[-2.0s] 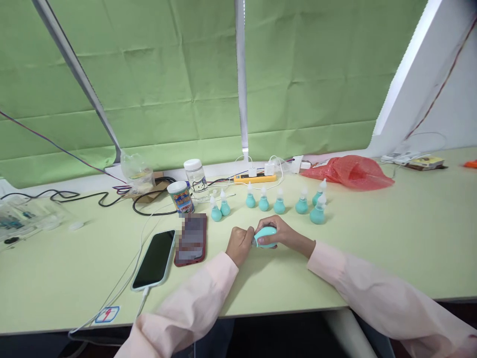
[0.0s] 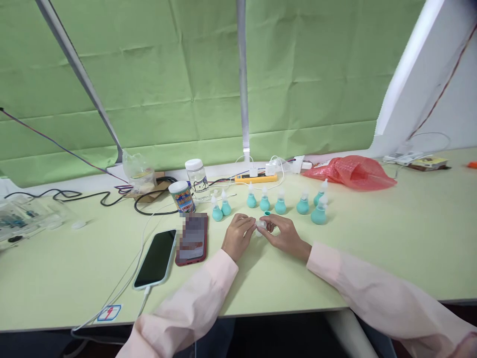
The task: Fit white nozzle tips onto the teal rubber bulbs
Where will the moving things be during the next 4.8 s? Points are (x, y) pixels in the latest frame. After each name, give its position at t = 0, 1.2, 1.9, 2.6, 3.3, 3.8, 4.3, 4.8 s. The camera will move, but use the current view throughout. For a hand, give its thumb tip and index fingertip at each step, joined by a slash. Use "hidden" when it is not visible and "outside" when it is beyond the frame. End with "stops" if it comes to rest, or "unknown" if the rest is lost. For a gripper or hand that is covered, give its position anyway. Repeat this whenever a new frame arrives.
translucent white nozzle: (260, 225) (264, 229) (265, 232) (263, 234) (262, 237) (263, 238) (263, 237) (267, 235)
left hand: (256, 227)/(261, 222) (258, 230)/(260, 232) (256, 234)/(259, 225) (258, 235)/(261, 231) (256, 237)/(255, 242) (256, 239)/(256, 243) (253, 235)/(255, 237) (242, 231)/(242, 234)
right hand: (261, 229)/(259, 224) (266, 235)/(261, 228) (267, 237)/(264, 229) (264, 239)/(261, 231) (264, 242)/(260, 234) (264, 243)/(260, 236) (263, 238)/(261, 235) (264, 237)/(263, 233)

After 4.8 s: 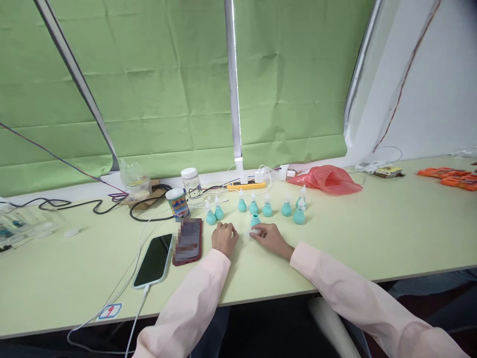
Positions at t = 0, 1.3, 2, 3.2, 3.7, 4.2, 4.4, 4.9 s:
teal rubber bulb: (267, 210) (267, 210) (268, 210) (265, 207) (269, 204) (256, 236) (256, 236) (259, 229)
translucent white nozzle: (267, 199) (267, 199) (267, 199) (265, 197) (272, 193) (244, 230) (243, 231) (250, 222)
left hand: (233, 231)/(234, 234) (250, 243)/(254, 230) (236, 235)/(237, 227) (233, 235)/(233, 224) (236, 230)/(233, 221) (238, 223)/(239, 241) (238, 221)/(237, 239) (232, 218)/(233, 229)
right hand: (252, 235)/(251, 232) (271, 211)/(275, 199) (266, 214)/(266, 204) (263, 212)/(261, 205) (267, 209)/(267, 199) (254, 241)/(253, 239) (251, 237)/(254, 239) (254, 228)/(258, 231)

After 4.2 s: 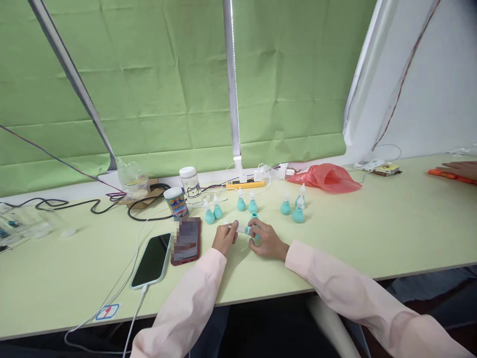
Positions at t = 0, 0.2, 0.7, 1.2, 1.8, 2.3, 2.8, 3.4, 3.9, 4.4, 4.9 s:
translucent white nozzle: (242, 229) (242, 230) (248, 221) (247, 223) (242, 233) stops
left hand: (236, 222)/(237, 240) (236, 220)/(235, 238) (230, 217)/(232, 228) (232, 234)/(230, 227) (242, 232)/(245, 232) (241, 229)/(245, 232) (240, 230)/(241, 234) (243, 233)/(245, 235) (241, 232)/(242, 234) (238, 234)/(239, 238) (237, 236)/(238, 240)
right hand: (253, 240)/(251, 239) (250, 236)/(252, 238) (252, 227)/(257, 230) (252, 231)/(256, 231) (249, 239)/(245, 233) (252, 235)/(246, 233) (246, 241)/(245, 234) (248, 237)/(244, 234) stops

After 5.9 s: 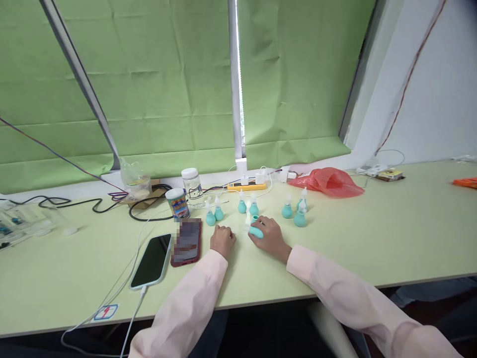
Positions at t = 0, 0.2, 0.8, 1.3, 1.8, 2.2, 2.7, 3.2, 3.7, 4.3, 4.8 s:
teal rubber bulb: (256, 232) (257, 231) (252, 243) (256, 235) (255, 226) (270, 215) (266, 219) stops
teal rubber bulb: (301, 206) (301, 206) (301, 206) (301, 206) (301, 206) (301, 206) (301, 206) (301, 206) (301, 204) (275, 210) (256, 239)
teal rubber bulb with nozzle: (300, 219) (300, 219) (300, 219) (300, 219) (300, 219) (300, 219) (300, 219) (322, 220) (311, 206) stops
teal rubber bulb with nozzle: (287, 211) (287, 211) (287, 211) (287, 211) (287, 211) (287, 211) (287, 211) (287, 211) (283, 209) (278, 209) (273, 208)
translucent white nozzle: (247, 228) (246, 227) (239, 230) (232, 233) (233, 229) (232, 230) (231, 234) (232, 235) (232, 235) hidden hidden
translucent white nozzle: (304, 194) (304, 194) (304, 194) (304, 194) (304, 194) (304, 194) (304, 194) (304, 194) (304, 192) (269, 207) (244, 236)
left hand: (231, 234)/(232, 239) (232, 235)/(233, 237) (245, 231)/(237, 247) (235, 222)/(231, 239) (235, 226)/(229, 229) (231, 235)/(229, 230) (235, 239)/(228, 231) (239, 240)/(228, 234) (240, 240)/(229, 234) (239, 225)/(234, 228) (241, 222)/(238, 242)
right hand: (251, 233)/(251, 228) (251, 232)/(251, 226) (242, 249)/(243, 244) (249, 238)/(248, 240) (253, 229)/(252, 223) (267, 217)/(268, 213) (266, 218)/(266, 210) (296, 198)/(306, 187) (290, 205)/(296, 195) (270, 220)/(267, 219) (257, 247)/(255, 251)

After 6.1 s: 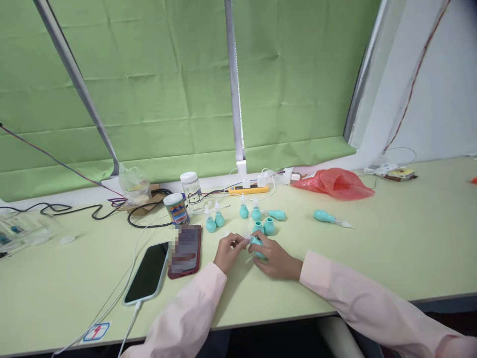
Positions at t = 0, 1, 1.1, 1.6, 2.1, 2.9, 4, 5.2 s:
teal rubber bulb: (258, 247) (256, 242) (256, 243) (257, 242) (258, 253) (256, 252) (257, 255) (257, 261)
left hand: (249, 240)/(248, 247) (247, 240)/(248, 246) (246, 239)/(248, 247) (247, 241)/(248, 241) (247, 242)/(249, 240) (244, 242)/(245, 246) (246, 243)/(249, 243) (250, 245)/(244, 260)
right hand: (257, 258)/(250, 253) (256, 260)/(251, 256) (255, 262)/(250, 256) (256, 259)/(252, 254) (254, 265)/(251, 258) (252, 268)/(251, 259) (253, 266)/(252, 260) (251, 271)/(255, 276)

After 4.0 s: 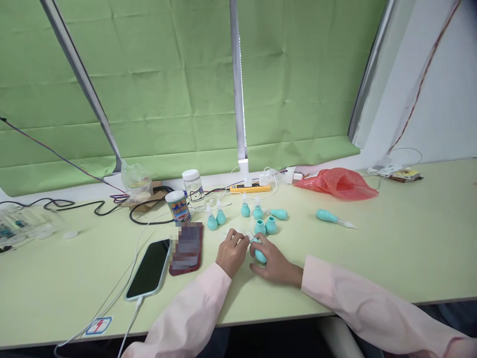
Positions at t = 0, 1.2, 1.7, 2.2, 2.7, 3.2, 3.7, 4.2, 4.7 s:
teal rubber bulb: (259, 254) (259, 259) (257, 258) (259, 258) (291, 206) (286, 221) stops
teal rubber bulb with nozzle: (326, 215) (326, 215) (326, 215) (326, 215) (326, 215) (326, 215) (326, 215) (311, 209) (293, 203)
translucent white nozzle: (250, 238) hidden (246, 256) (244, 249) (251, 252) (248, 248) (244, 245) stops
left hand: (248, 241)/(251, 241) (252, 243)/(246, 258) (251, 239)/(245, 257) (248, 236)/(240, 253) (257, 256)/(247, 250) (248, 252)/(246, 246) (245, 250)/(242, 242) (248, 248)/(243, 242) (252, 247)/(247, 240)
right hand: (255, 265)/(254, 258) (253, 269)/(257, 274) (256, 266)/(257, 273) (257, 266)/(260, 273) (288, 211)/(282, 209) (282, 220)/(278, 221) (284, 219)/(279, 214) unknown

